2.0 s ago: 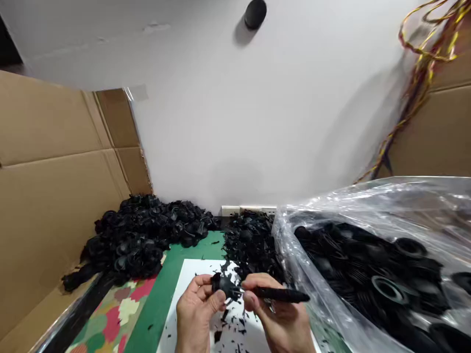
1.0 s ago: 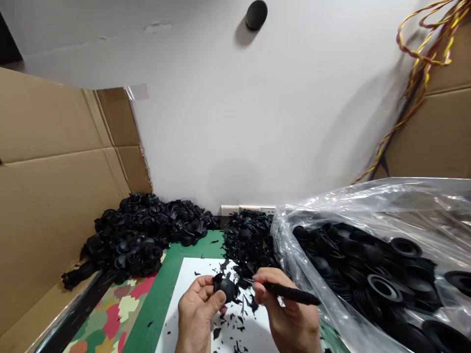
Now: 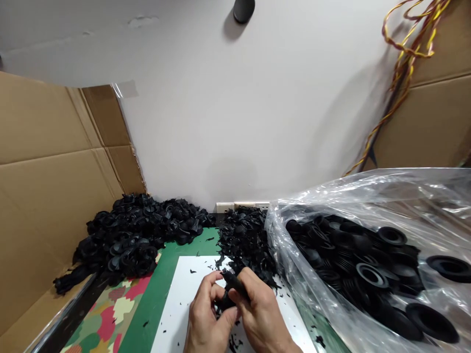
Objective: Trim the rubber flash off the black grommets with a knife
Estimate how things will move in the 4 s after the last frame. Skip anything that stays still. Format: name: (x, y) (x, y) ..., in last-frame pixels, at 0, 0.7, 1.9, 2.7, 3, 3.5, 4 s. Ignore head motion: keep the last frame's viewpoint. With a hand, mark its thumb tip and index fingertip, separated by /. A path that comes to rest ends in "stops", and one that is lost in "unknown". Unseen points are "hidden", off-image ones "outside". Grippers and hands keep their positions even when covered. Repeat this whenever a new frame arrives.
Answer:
black ribbed rubber grommet: (226, 297) (242, 318) (220, 295) (222, 294) (224, 302) (226, 294) (222, 291)
black-handled trimming knife: (234, 283) (278, 250) (258, 271) (243, 286) (239, 282) (265, 262) (256, 275)
left hand: (233, 302)/(224, 276) (246, 314)/(234, 287) (217, 277)/(215, 278) (237, 304)/(228, 278) (230, 303)/(234, 299) (237, 306)/(227, 283) (233, 298)/(224, 281)
right hand: (236, 289)/(234, 301) (259, 252)/(260, 263) (243, 267)/(244, 277) (231, 285)/(228, 296) (232, 282)/(237, 298) (255, 259)/(250, 261) (242, 273)/(239, 277)

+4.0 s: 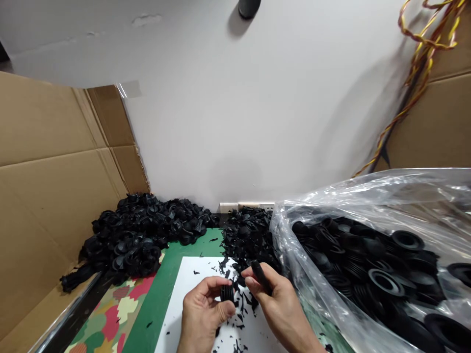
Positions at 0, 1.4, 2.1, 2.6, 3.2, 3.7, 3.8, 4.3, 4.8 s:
black ribbed rubber grommet: (227, 293) (226, 290) (213, 285) (220, 281) (223, 282) (225, 287) stops
black-handled trimming knife: (261, 277) (253, 292) (250, 288) (264, 273) (263, 276) stops
left hand: (237, 301)/(228, 282) (232, 294)/(224, 281) (218, 286)/(210, 273) (214, 281)/(216, 261) (221, 285)/(221, 264) (223, 289)/(224, 267) (222, 288)/(224, 267) (220, 291)/(225, 270) (222, 285)/(226, 274)
right hand: (247, 275)/(244, 279) (239, 293)/(234, 296) (259, 297)/(253, 294) (257, 269)/(252, 268) (255, 269)/(261, 288) (254, 270)/(255, 287) stops

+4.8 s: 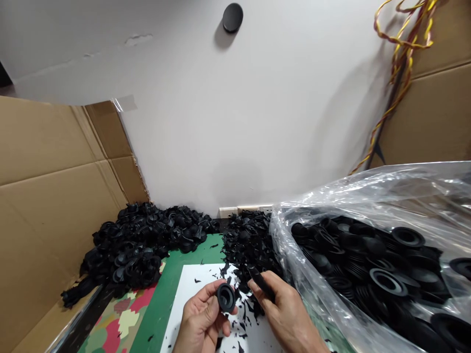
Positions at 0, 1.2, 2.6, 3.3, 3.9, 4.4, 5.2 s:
black ribbed rubber grommet: (226, 298) (234, 304) (231, 314) (231, 316) stops
black-handled trimming knife: (263, 285) (259, 287) hidden (274, 296) (289, 284) (277, 295) (273, 323)
left hand: (222, 294)/(226, 283) (239, 314)/(236, 292) (234, 313)/(237, 309) (237, 312)/(240, 314) (239, 317)/(242, 315) (240, 314)/(241, 313) (244, 317)/(242, 318)
right hand: (251, 279)/(254, 297) (237, 295)/(249, 311) unknown

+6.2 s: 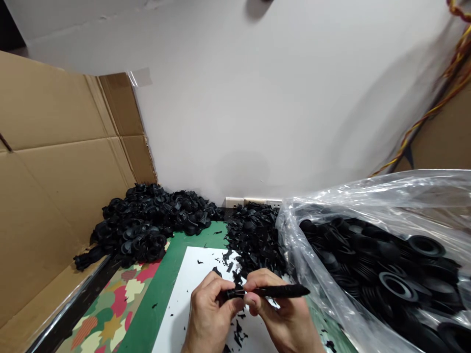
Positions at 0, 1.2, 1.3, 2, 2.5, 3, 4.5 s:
black ribbed rubber grommet: (232, 295) (235, 293) (234, 295) (236, 306) (237, 297) stops
black-handled trimming knife: (274, 291) (282, 286) (278, 289) (270, 319) (294, 274) (277, 290) (292, 275)
left hand: (247, 295)/(242, 295) (245, 297)/(243, 291) (248, 296)/(243, 292) (248, 305)/(246, 305) (244, 303)/(243, 294) (251, 300)/(245, 299) (243, 301)/(242, 294)
right hand: (248, 291)/(247, 295) (253, 288)/(250, 289) (250, 293)/(247, 292) (256, 292)/(245, 298) (268, 270)/(264, 272) (251, 294)/(248, 295) (271, 272)/(259, 270)

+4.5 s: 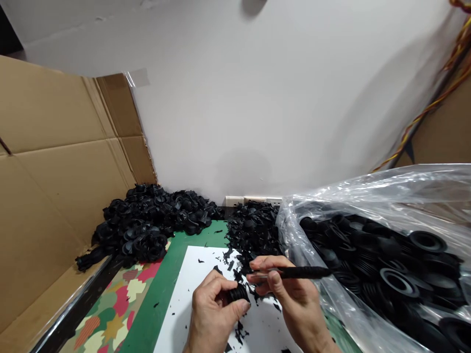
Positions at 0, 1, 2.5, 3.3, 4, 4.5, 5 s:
black-handled trimming knife: (292, 273) (274, 297) (246, 300) (278, 266) (266, 272) (260, 275) (263, 274)
left hand: (244, 299)/(242, 292) (256, 297)/(244, 299) (242, 298)/(244, 300) (244, 301)/(246, 296) (242, 299)/(243, 287) (243, 295)/(241, 279) (241, 294)/(240, 276)
right hand: (271, 270)/(259, 268) (247, 299)/(244, 301) (251, 292)/(237, 296) (261, 266)/(265, 281) (245, 275)/(254, 291) (242, 286)/(248, 293) (244, 280)/(252, 291)

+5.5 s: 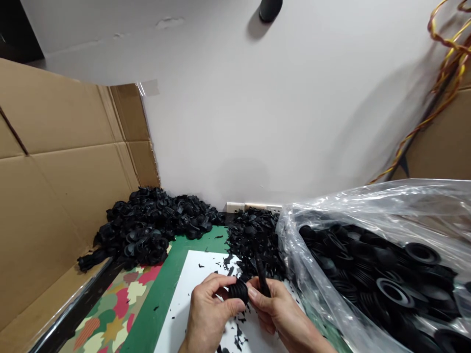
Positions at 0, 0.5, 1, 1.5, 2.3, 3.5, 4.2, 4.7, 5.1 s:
black-handled trimming knife: (263, 279) (260, 279) (279, 268) (274, 290) (281, 293) (271, 298) (284, 267) (277, 285) (273, 284)
left hand: (241, 303)/(240, 281) (239, 300)/(237, 283) (233, 296)/(237, 288) (234, 296)/(237, 298) (238, 299)/(241, 301) (248, 296)/(241, 300) (241, 299)/(240, 296) (242, 296)/(241, 301) (240, 297)/(241, 301)
right hand: (244, 282)/(250, 296) (241, 283)/(249, 299) (266, 267)/(255, 262) (249, 293)/(248, 289) (260, 283)/(255, 287) (249, 297)/(244, 301) (269, 267)/(266, 277) (254, 288)/(251, 287) (251, 289)/(249, 291)

